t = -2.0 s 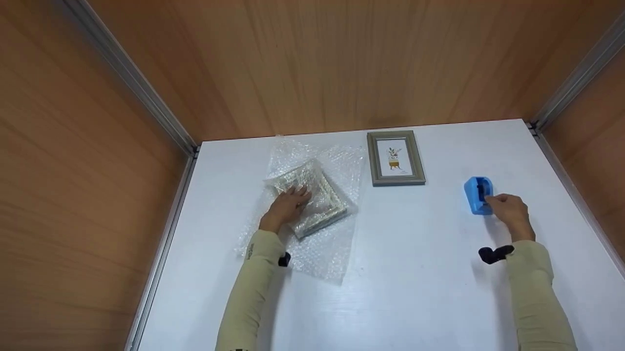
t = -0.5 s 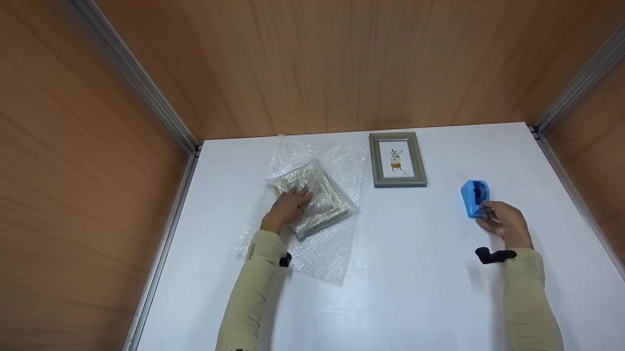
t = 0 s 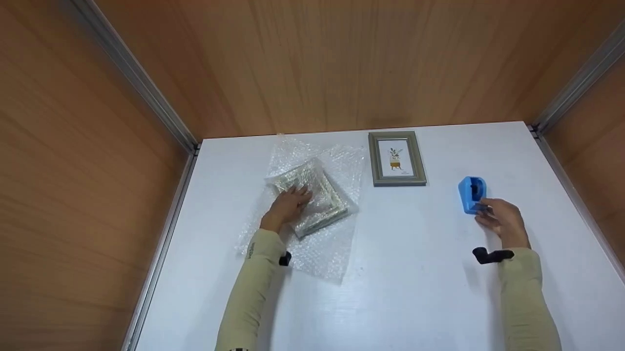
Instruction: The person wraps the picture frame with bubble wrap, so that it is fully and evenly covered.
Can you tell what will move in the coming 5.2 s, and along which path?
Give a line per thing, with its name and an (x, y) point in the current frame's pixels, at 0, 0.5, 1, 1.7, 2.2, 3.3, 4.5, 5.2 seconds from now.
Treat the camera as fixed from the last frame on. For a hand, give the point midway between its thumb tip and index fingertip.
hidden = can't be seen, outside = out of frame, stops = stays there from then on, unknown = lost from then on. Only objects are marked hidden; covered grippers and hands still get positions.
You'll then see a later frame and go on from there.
piece of clear tape: hidden hidden hidden (480, 214) (479, 215) (475, 229) (366, 197) (313, 195)
right hand: (475, 202) (473, 204) (475, 211) (476, 214) (477, 216) (471, 227) (362, 195) (309, 195)

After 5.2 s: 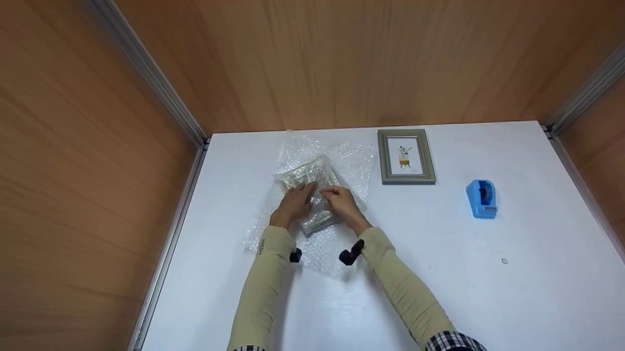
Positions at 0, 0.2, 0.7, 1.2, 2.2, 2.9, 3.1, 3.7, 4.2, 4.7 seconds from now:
right hand: (318, 192) (313, 193) (313, 196) (315, 194) (322, 198) (316, 201) stops

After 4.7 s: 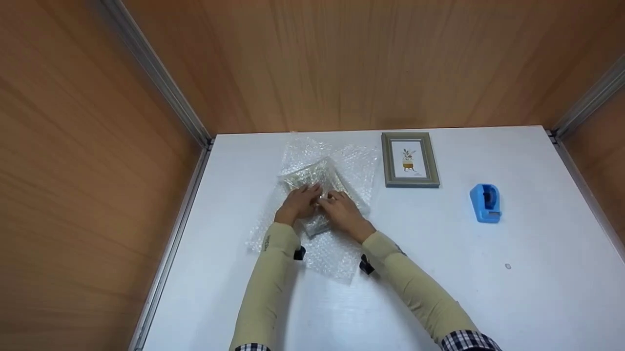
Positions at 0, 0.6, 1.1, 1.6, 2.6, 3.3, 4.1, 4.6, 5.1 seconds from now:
left hand: (316, 196) (313, 196) (310, 192) (300, 183) (288, 201) (290, 203) (292, 203) stops
right hand: (317, 204) (330, 200) (337, 197) (341, 197) (348, 191) (346, 191) (342, 194) (341, 193) (347, 185)

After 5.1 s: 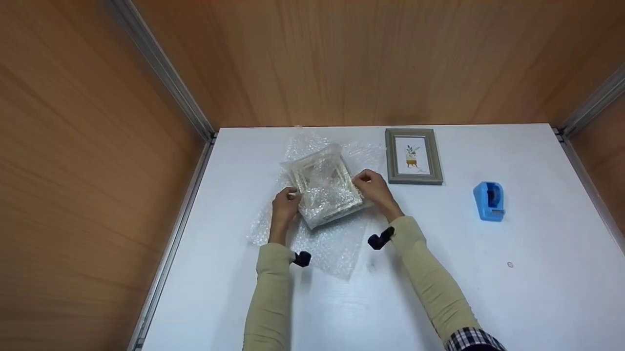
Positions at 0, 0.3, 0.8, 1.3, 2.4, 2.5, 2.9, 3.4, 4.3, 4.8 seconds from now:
gold picture frame in bubble wrap: (326, 187) (333, 188) (347, 191) (369, 200) (417, 224) (420, 226) (426, 231) stops
left hand: (295, 193) (301, 193) (314, 192) (335, 198) (381, 221) (384, 222) (390, 227) (392, 227) (381, 207) (382, 177)
right hand: (350, 181) (358, 185) (370, 192) (392, 201) (442, 229) (445, 230) (452, 233) (453, 233) (466, 221) (460, 182)

